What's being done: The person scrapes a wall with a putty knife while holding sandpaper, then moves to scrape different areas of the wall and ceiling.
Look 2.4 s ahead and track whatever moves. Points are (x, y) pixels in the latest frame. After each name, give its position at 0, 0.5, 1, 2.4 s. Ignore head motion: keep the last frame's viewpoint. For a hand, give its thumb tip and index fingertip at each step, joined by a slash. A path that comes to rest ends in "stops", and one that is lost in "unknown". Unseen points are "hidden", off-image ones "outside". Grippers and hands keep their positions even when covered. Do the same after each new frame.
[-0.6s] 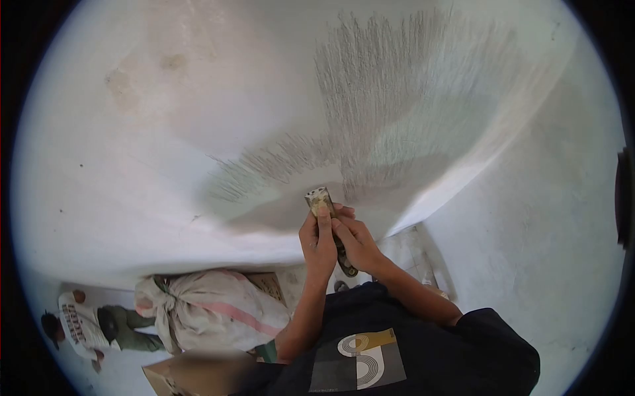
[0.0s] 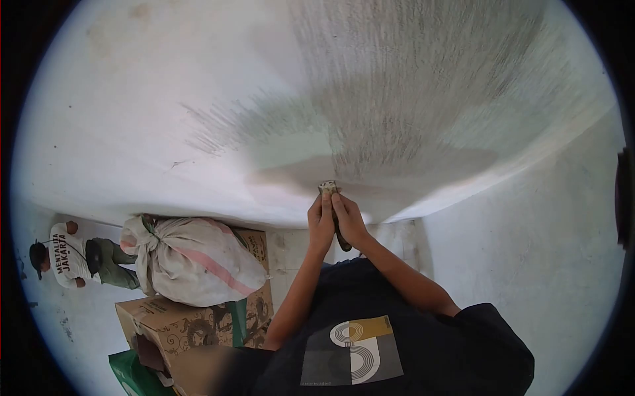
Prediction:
putty knife with dark handle: (331, 201) (328, 196) (336, 203) (346, 265)
left hand: (325, 194)/(338, 193) (325, 192)/(334, 193) (333, 198)/(338, 202) (342, 269)/(351, 270)
right hand: (337, 192)/(325, 207) (334, 187)/(327, 209) (327, 207)/(335, 210) (350, 267)/(341, 273)

